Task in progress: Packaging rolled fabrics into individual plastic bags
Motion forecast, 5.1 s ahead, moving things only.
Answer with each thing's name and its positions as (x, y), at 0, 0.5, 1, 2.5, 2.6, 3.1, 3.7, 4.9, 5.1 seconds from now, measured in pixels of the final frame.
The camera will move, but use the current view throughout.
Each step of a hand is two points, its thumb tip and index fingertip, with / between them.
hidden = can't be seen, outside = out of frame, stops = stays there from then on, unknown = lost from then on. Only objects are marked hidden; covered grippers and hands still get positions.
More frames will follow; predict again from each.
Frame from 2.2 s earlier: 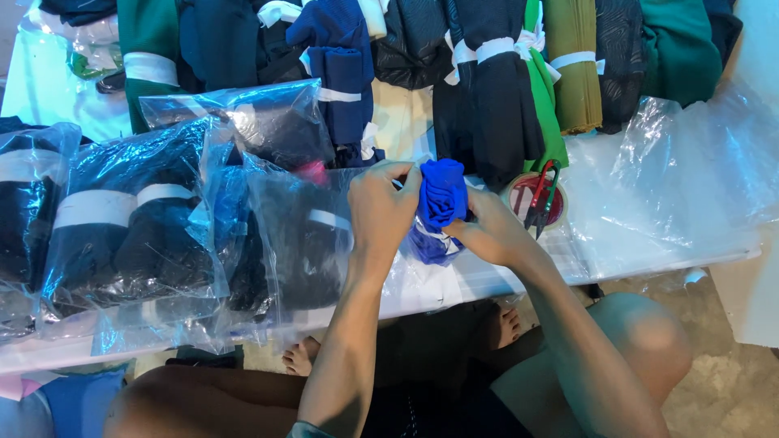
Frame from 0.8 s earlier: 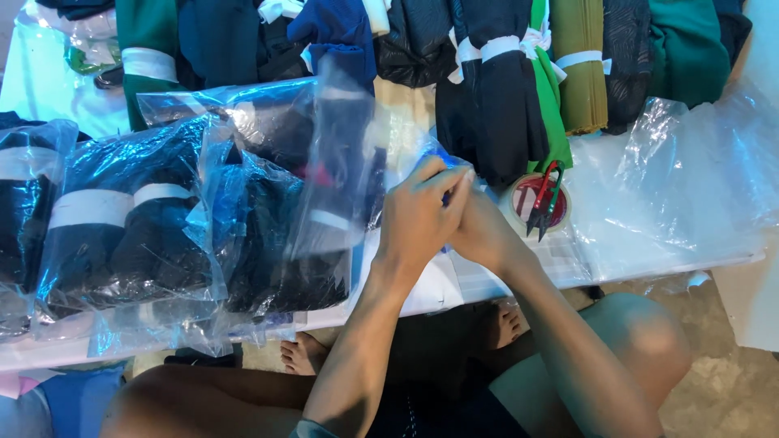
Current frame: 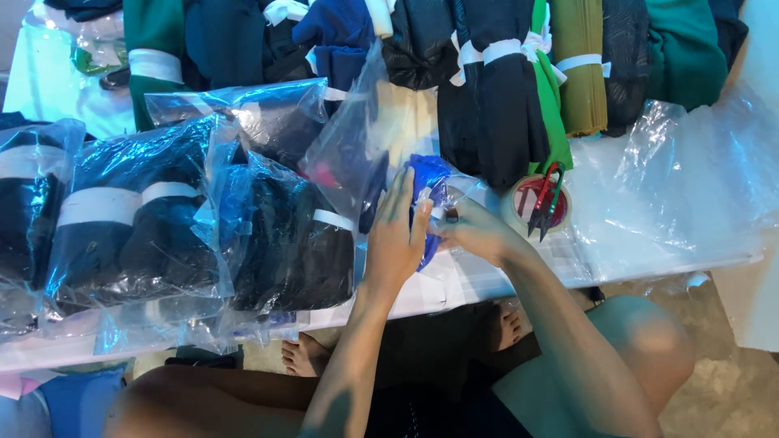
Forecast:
royal blue fabric roll: (426, 207) (418, 207) (400, 189) (389, 187) (381, 185) (360, 200) (340, 213) (361, 229) (368, 231)
clear plastic bag: (377, 156) (381, 173) (386, 174) (404, 193) (401, 196) (403, 212) (400, 224) (431, 228) (433, 232)
left hand: (429, 200)/(413, 169) (412, 197)/(404, 161) (468, 228)/(451, 189) (474, 235)/(452, 193) (436, 218)/(430, 183) (441, 218)/(407, 168) (416, 210)/(396, 172) (456, 217)/(425, 181) (453, 219)/(420, 186)
right hand: (431, 225)/(427, 200) (452, 211)/(446, 191) (451, 232)/(441, 210) (418, 218)/(399, 197) (414, 219)/(396, 201) (415, 220)/(412, 211) (443, 235)/(437, 227) (463, 229)/(451, 222) (463, 227)/(451, 220)

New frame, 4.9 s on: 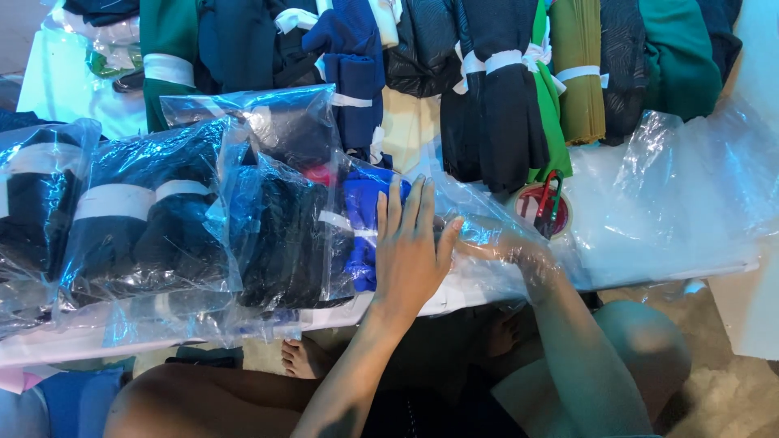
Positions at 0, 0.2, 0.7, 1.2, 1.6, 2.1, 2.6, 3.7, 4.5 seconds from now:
left hand: (462, 219)/(432, 184) (459, 222)/(427, 189) (466, 232)/(427, 182) (465, 239)/(413, 185) (438, 220)/(427, 211) (413, 238)/(426, 187) (407, 234)/(433, 207) (396, 225)/(418, 237) (406, 223)/(418, 211)
right hand: (467, 233)/(456, 226) (467, 231)/(455, 224) (457, 241)/(461, 207) (438, 227)/(431, 203) (432, 219)/(430, 208) (482, 233)/(469, 239) (499, 182)/(491, 195) (469, 191)/(475, 185) (490, 196)/(483, 178)

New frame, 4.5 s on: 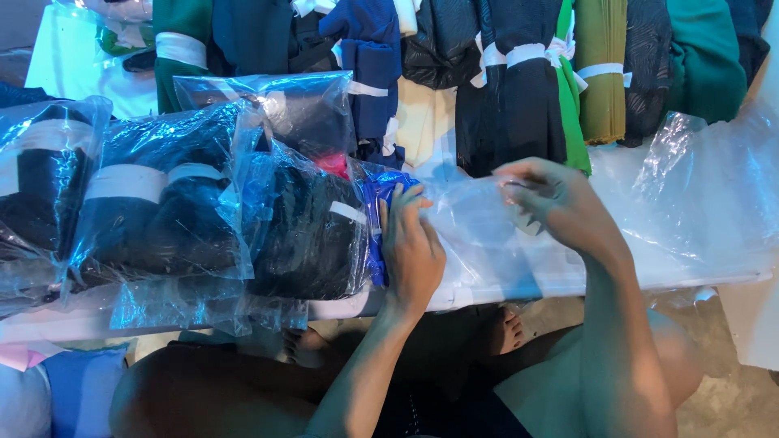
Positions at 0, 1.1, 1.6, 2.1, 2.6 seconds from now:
left hand: (420, 217)/(434, 205) (447, 220)/(419, 181) (471, 231)/(444, 186) (470, 231)/(445, 195) (462, 225)/(465, 197)
right hand: (508, 192)/(500, 174) (501, 269)/(464, 226) (482, 253)/(458, 222) (473, 238)/(461, 220) (456, 241)/(454, 234)

